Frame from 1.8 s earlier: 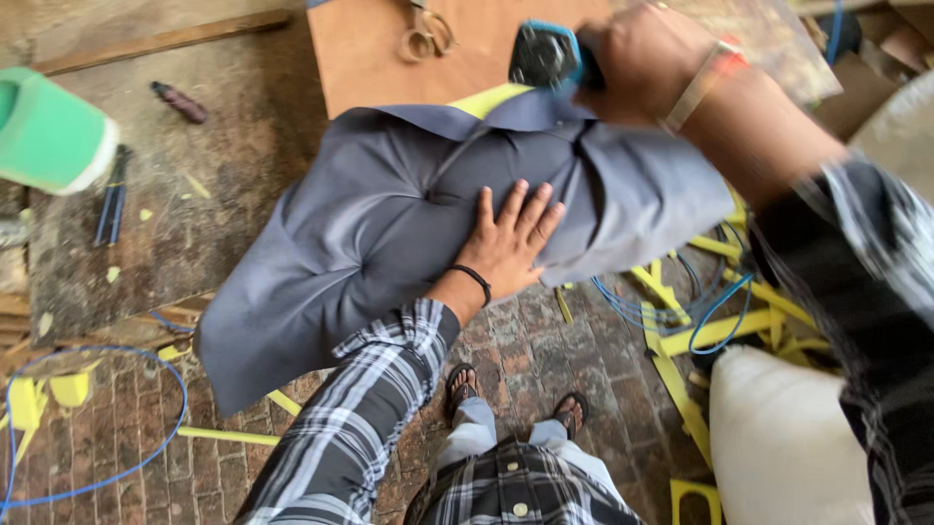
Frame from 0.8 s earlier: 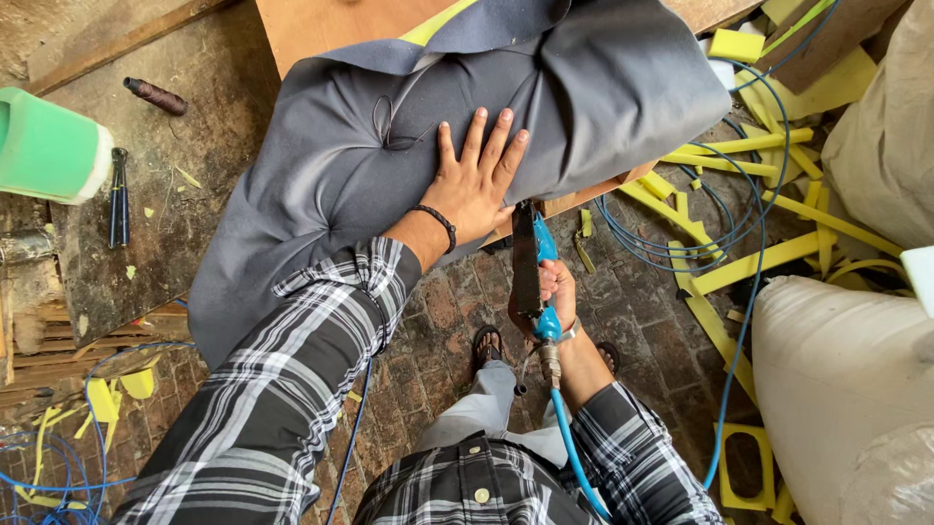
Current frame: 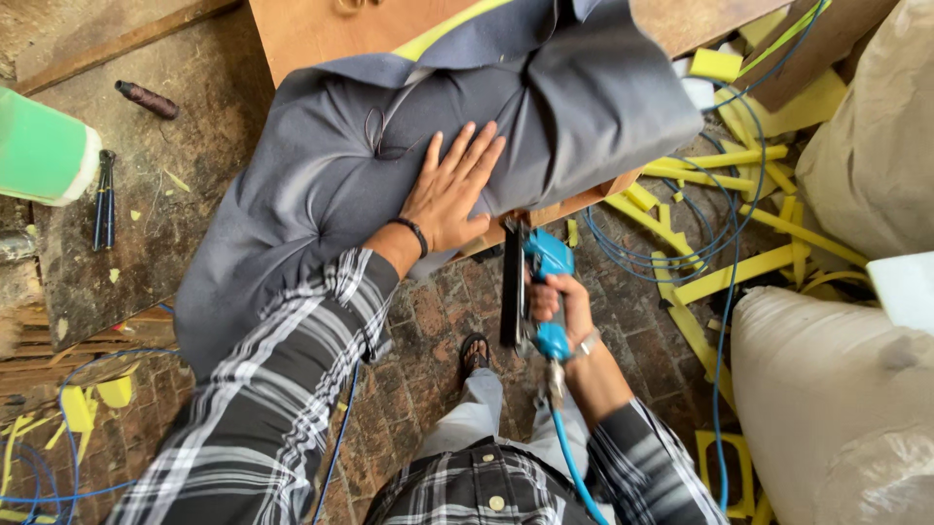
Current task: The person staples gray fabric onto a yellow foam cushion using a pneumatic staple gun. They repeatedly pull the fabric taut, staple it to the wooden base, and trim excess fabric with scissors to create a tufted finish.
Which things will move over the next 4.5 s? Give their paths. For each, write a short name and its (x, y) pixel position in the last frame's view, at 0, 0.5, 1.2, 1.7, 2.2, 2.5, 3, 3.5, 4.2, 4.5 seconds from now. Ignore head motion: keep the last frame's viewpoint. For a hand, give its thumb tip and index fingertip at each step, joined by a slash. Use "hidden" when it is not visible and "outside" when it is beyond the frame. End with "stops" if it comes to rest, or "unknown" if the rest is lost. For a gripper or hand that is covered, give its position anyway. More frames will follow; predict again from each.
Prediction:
blue pneumatic staple gun: (540, 283) (711, 115) outside outside stops
gray tufted upholstery fabric: (412, 160) (412, 160) (401, 157) (378, 160) (375, 179) (365, 176) (363, 186) (366, 181) (364, 184) (365, 174)
left hand: (484, 218)/(497, 137) (488, 143)/(459, 96) (395, 58)/(373, 30) (517, 73)/(479, 75) (382, 81)/(372, 87) (382, 80)/(373, 90) (379, 78)/(371, 86) (382, 73)/(382, 75) (416, 63)/(376, 68) (416, 57)/(378, 62)
right hand: (548, 271)/(535, 275) (684, 167)/(690, 160) outside (411, 57)/(392, 40) (363, 62)/(382, 55) (366, 69)/(359, 46) (369, 48)/(365, 67) (370, 61)/(370, 40) (375, 62)/(354, 48) outside

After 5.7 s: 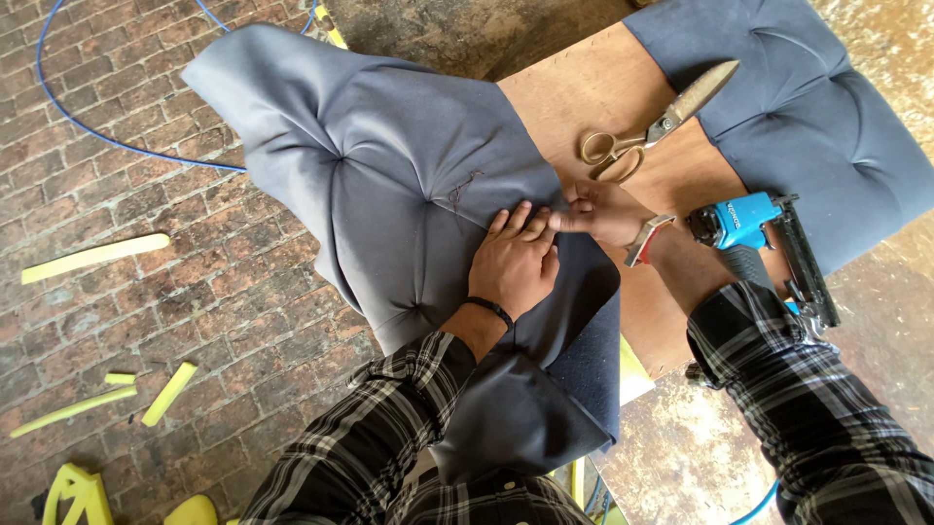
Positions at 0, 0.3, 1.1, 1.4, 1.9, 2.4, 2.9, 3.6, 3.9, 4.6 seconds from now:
blue pneumatic staple gun: (759, 251) (759, 251) (756, 249) (740, 207) (587, 197) (579, 215) (742, 255) (733, 282) stops
gray tufted upholstery fabric: (435, 230) (434, 231) (434, 230) (441, 228) (445, 227) (441, 231) (447, 235) (449, 244) (444, 248) (454, 239)
left hand: (552, 249)/(550, 221) (551, 273)/(543, 229) (555, 275)/(554, 230) (566, 274)/(562, 229) (582, 279)/(566, 229) (576, 278)/(563, 234) (567, 273)/(569, 233) (497, 492)/(490, 430) outside (428, 484)/(431, 495)
right hand: (557, 218)/(566, 214) (559, 220)/(572, 193) (719, 287)/(771, 236) (718, 250)/(726, 211) (613, 223)/(634, 202) (621, 216)/(631, 205) (720, 279)/(732, 223) (572, 404)/(551, 418) (550, 414)/(538, 407) (532, 435)/(524, 450)

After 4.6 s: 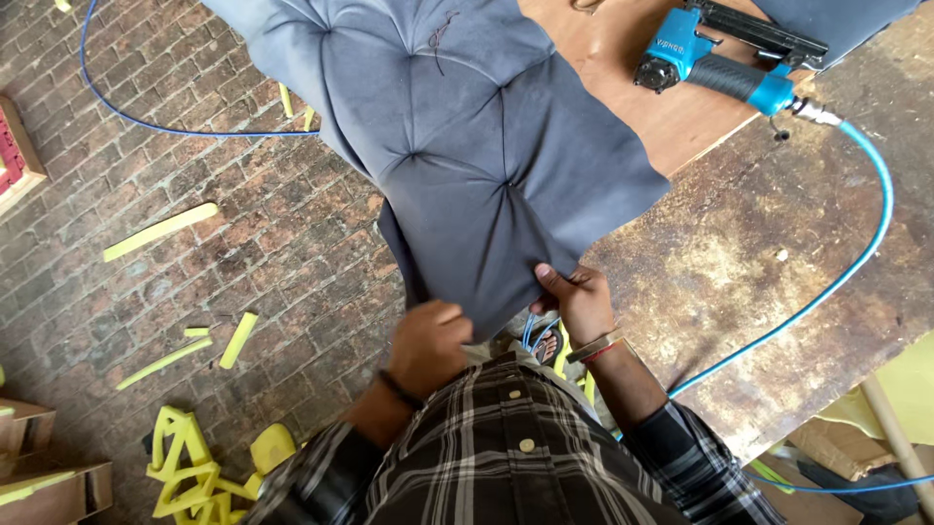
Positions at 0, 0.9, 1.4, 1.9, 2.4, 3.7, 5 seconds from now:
blue pneumatic staple gun: (722, 61) (722, 61) (722, 61) (722, 61) (722, 61) (704, 64) (672, 256)
gray tufted upholstery fabric: (445, 102) (449, 126) (448, 128) (441, 124) (436, 113) (438, 101) (439, 102)
left hand: (446, 331)/(449, 338) (544, 187)/(556, 138) (547, 208)/(558, 151) (623, 219)/(640, 165) (612, 198)/(628, 147) (626, 209)/(647, 140) (626, 219)/(652, 143)
right hand: (537, 269)/(532, 286) (675, 210)/(656, 224) (702, 215)/(689, 217) (686, 191)/(665, 205) (658, 197)/(644, 212) (659, 101)/(710, 29) (651, 268)/(653, 258)

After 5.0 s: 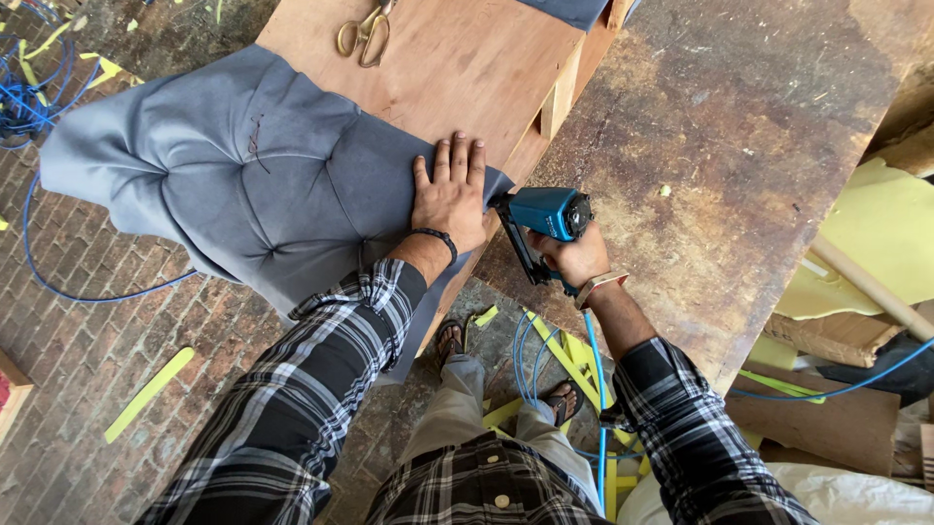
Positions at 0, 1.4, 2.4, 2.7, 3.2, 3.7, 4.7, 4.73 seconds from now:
blue pneumatic staple gun: (543, 227) (374, 86) (463, 119) (495, 123) (502, 72) (467, 63) stops
left hand: (491, 212)/(476, 138) (445, 174)/(418, 137) (447, 176)/(424, 140) (448, 178)/(426, 141) (449, 179)/(427, 142) (379, 203)/(387, 176) (371, 310)/(377, 300) (363, 286)/(368, 275)
right hand: (534, 245)/(536, 236) (399, 72)/(409, 58) (495, 114)/(505, 99) (529, 128)/(541, 114) (523, 88)/(530, 71) (509, 161)/(514, 141) (443, 296)/(445, 304) (443, 296)/(446, 305)

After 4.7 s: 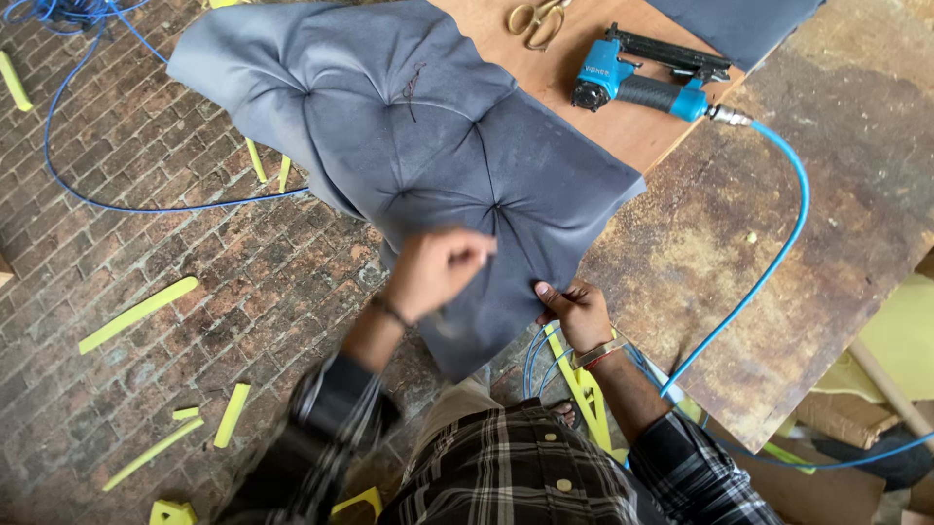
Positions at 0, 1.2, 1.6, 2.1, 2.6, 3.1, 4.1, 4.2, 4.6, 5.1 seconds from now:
blue pneumatic staple gun: (645, 76) (645, 76) (645, 76) (645, 76) (645, 76) (645, 76) (645, 76) (645, 76) (645, 76) (627, 62)
left hand: (488, 256)/(495, 247) (529, 240)/(527, 235) (540, 245)/(540, 246) (556, 262)/(549, 257) (553, 252)/(560, 199) (554, 272)/(563, 220) (540, 257)/(533, 196) (539, 251)/(535, 196) (540, 247)/(536, 195) (536, 243)/(534, 191)
right hand: (540, 287)/(537, 296) (563, 267)/(568, 299) (577, 272)/(591, 263) (552, 284)/(557, 269) (555, 267)/(566, 266) (548, 257)/(544, 254) (523, 246)/(525, 231) (522, 252)/(519, 221) (611, 164)/(609, 160) (586, 103)/(627, 31)

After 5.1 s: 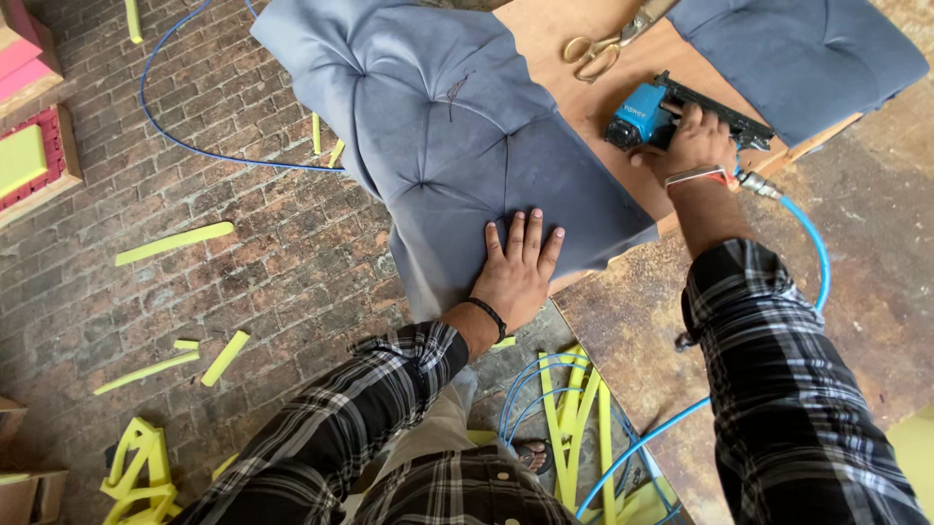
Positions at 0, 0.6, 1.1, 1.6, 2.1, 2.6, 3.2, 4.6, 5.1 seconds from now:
blue pneumatic staple gun: (677, 125) (607, 362) (548, 356) (547, 359) (608, 379) (627, 345) (608, 341) (637, 345) (572, 162)
gray tufted upholstery fabric: (445, 146) (451, 155) (458, 171) (460, 171) (452, 162) stops
left hand: (545, 278)/(556, 227) (541, 275)/(552, 230) (529, 277)/(542, 230) (530, 275)/(545, 233) (589, 239)/(594, 191) (571, 258)/(605, 220) (572, 257)/(601, 221) (488, 305)/(504, 276) unknown
right hand: (630, 156)/(687, 97) (621, 366)/(606, 353) (560, 342)/(554, 357) (553, 342)/(553, 371) (616, 371)/(591, 365) (622, 337)/(599, 325) (613, 325)/(586, 319) (621, 336)/(608, 329) (572, 200)/(572, 148)

